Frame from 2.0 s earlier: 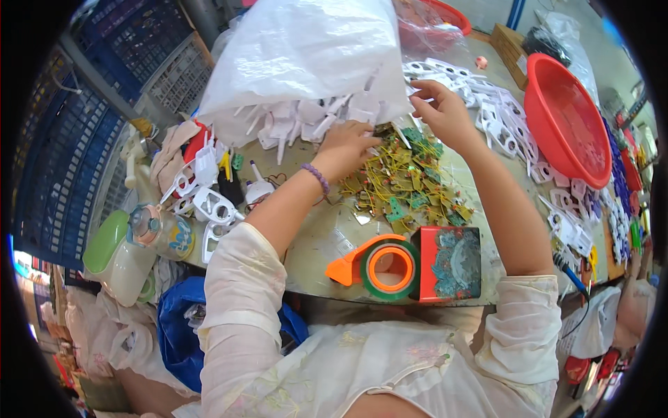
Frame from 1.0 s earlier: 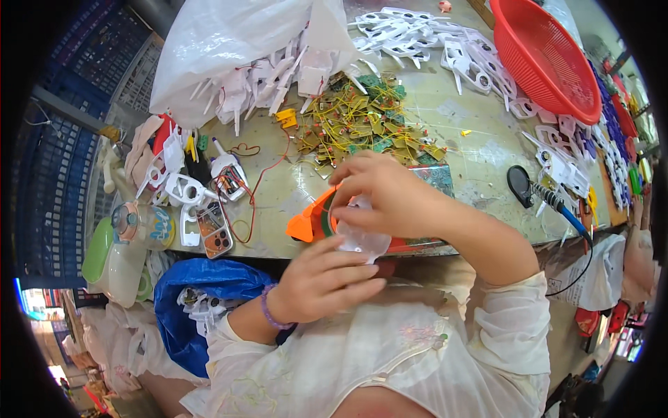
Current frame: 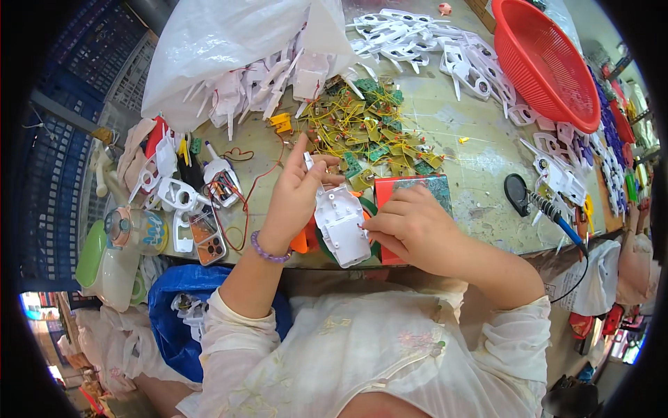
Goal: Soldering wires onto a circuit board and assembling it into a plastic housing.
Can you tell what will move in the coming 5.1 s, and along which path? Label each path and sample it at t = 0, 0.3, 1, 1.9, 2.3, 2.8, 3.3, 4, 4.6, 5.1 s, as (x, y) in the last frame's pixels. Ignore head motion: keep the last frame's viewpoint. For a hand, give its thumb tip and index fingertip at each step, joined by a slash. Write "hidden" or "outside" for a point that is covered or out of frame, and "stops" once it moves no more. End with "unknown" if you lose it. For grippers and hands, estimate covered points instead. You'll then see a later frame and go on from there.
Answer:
white plastic back housing with red wires: (341, 224) (346, 234) (339, 209) stops
green circuit board with yellow wires: hidden hidden (413, 100) (424, 203) (405, 220) (409, 222) (408, 221) (404, 214) (393, 219) (393, 219)
left hand: (319, 160)/(312, 139) (339, 185)/(315, 143) (353, 164)/(352, 141) (376, 231)/(405, 227) (360, 218)/(370, 208) (377, 230)/(375, 220) (379, 248)/(380, 237) (383, 239)/(390, 229) (382, 246)/(393, 235) (380, 245)/(391, 235)
right hand: (377, 231)/(375, 224) (405, 132)/(405, 127) (424, 105)/(428, 93) (440, 203)/(433, 186) (421, 220)/(424, 203) (399, 258)/(401, 249) (403, 252)/(407, 244) (412, 222)/(413, 198) (425, 217)/(431, 175) (573, 223)/(576, 219)

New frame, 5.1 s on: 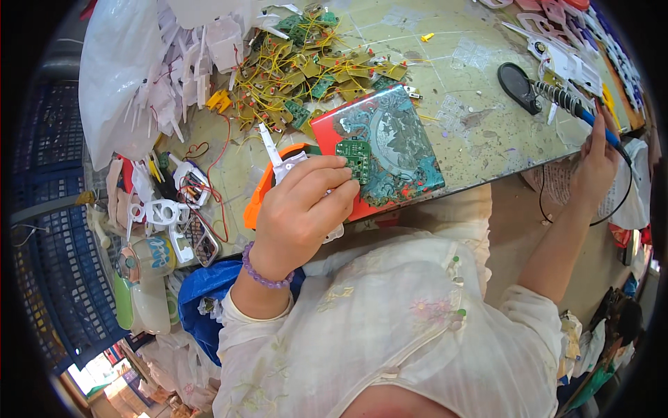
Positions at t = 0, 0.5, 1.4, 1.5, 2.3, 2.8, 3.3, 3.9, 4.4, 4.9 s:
green circuit board with yellow wires: (354, 161) (359, 159) (362, 160) (362, 160) (362, 161) (360, 161) (356, 164) (368, 160) (360, 165) (363, 169)
blue and black soldering iron: (574, 107) (564, 227) (464, 224) (458, 225) (458, 222) (484, 151) (368, 124) (356, 134) (460, 139) (480, 204)
left hand: (346, 198)/(352, 183) (348, 197)/(353, 182) (345, 202)/(349, 188) (345, 202)/(349, 188) (342, 205)/(348, 187) (344, 199)/(350, 180) (330, 199)/(331, 185) (359, 189)/(358, 181) (354, 192)/(353, 186) (352, 196)/(348, 191)
right hand: (599, 121)/(601, 115) (610, 279)/(598, 252) (535, 260)/(514, 231) (530, 261)/(507, 232) (525, 246)/(507, 227) (542, 228)/(530, 157) (427, 178)/(429, 121) (385, 187)/(382, 135) (508, 210)/(497, 148) (557, 231)/(526, 209)

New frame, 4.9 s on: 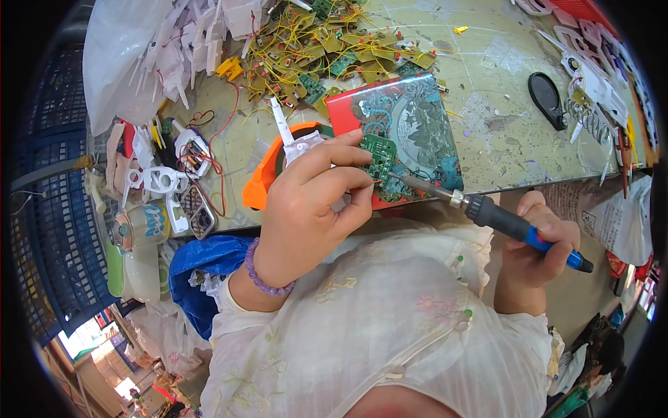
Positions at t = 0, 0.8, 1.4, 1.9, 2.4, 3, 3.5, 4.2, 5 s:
green circuit board with yellow wires: (378, 158) (380, 158) (378, 159) (367, 157) (377, 146) (278, 159) (277, 163) (285, 161) (292, 158)
blue and black soldering iron: (503, 220) (493, 224) (509, 223) (636, 241) (607, 146) (611, 143) stops
left hand: (362, 186)/(360, 180) (362, 191)/(366, 187) (361, 191)/(363, 186) (357, 187)/(360, 180) (396, 163)/(365, 129) (258, 178)/(265, 125) (268, 186)/(262, 134) (313, 134)/(301, 121) (283, 180)/(276, 180)
right hand: (570, 260)/(542, 230) (561, 254)/(535, 229) (571, 252)/(546, 234) (645, 270)/(644, 260) (605, 145)/(614, 143) (365, 181)/(354, 162) (342, 171)/(331, 152) outside outside

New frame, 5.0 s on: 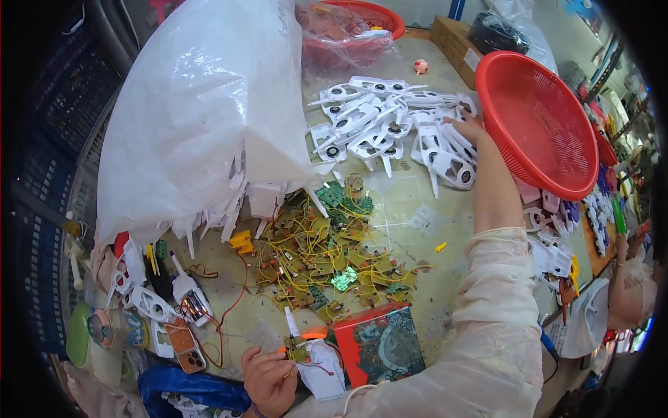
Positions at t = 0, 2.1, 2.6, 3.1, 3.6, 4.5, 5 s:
blue and black soldering iron: (547, 343) (547, 343) (547, 343) (547, 343) (547, 343) (585, 346) (460, 402)
white front housing with speaker: hidden (380, 373) (374, 368) (391, 345) (375, 345) stops
bunch of white front housings: (451, 146) (430, 238) stops
left hand: (290, 365)/(288, 368) (349, 367)/(347, 366) (345, 357)/(343, 357) (336, 364)/(336, 361) (367, 370)/(367, 370) (368, 369)/(368, 369) (373, 369)/(370, 370)
right hand: (442, 120)/(461, 111) (376, 368)/(378, 360) (371, 385)/(379, 365) (420, 342)/(417, 338) (427, 339)/(422, 334) (594, 373)/(591, 371) outside/(483, 415)

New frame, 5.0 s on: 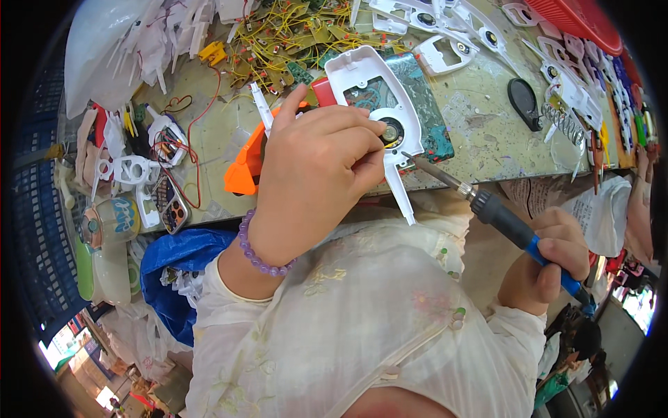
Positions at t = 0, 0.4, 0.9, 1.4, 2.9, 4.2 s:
blue and black soldering iron: (506, 223) (497, 208) (497, 206) (523, 207) (517, 198) (552, 200)
left hand: (374, 148)/(369, 148) (372, 150)/(370, 149) (372, 151)/(369, 152) (373, 151)/(370, 150) (377, 158)/(376, 157) (385, 156)/(382, 157)
right hand: (543, 283)/(543, 245) (535, 265)/(536, 228) (543, 255)/(538, 221) (559, 266)/(559, 230) (549, 256)/(546, 220) (580, 258)/(579, 232)

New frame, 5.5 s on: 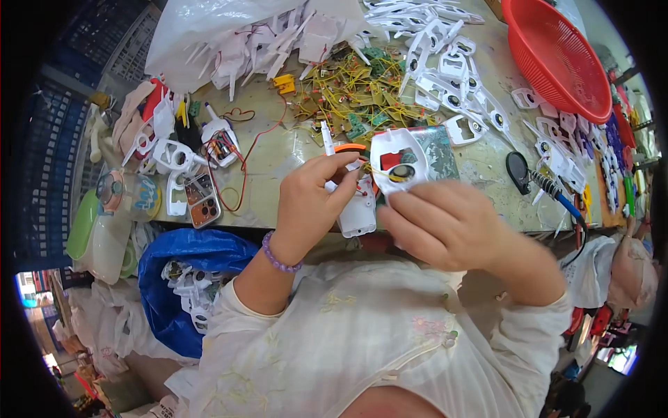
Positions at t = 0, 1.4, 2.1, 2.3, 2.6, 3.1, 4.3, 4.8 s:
white plastic back housing with red wires: (355, 206) (201, 294) hidden hidden hidden hidden hidden hidden
white front housing with speaker: (399, 164) (197, 308) hidden hidden hidden hidden hidden hidden
white plastic back housing with red wires: hidden hidden hidden (246, 53) (346, 155) (356, 184) (335, 141) (358, 188)
green circuit board with yellow wires: hidden hidden hidden hidden hidden hidden (418, 137) (414, 169)
left hand: (354, 177)/(354, 159) (205, 307)/(202, 295) (257, 72)/(255, 63) (267, 63)/(262, 56) (298, 157)/(313, 146) (310, 128)/(328, 118) (393, 200)/(397, 190) (335, 160)/(349, 152)
right hand: (398, 227)/(383, 211) (377, 256)/(358, 216) (402, 266)/(394, 238) (411, 260)/(406, 235) (397, 185)/(407, 131) (379, 196)/(377, 179) (433, 147)/(425, 130) (424, 168)/(425, 150)

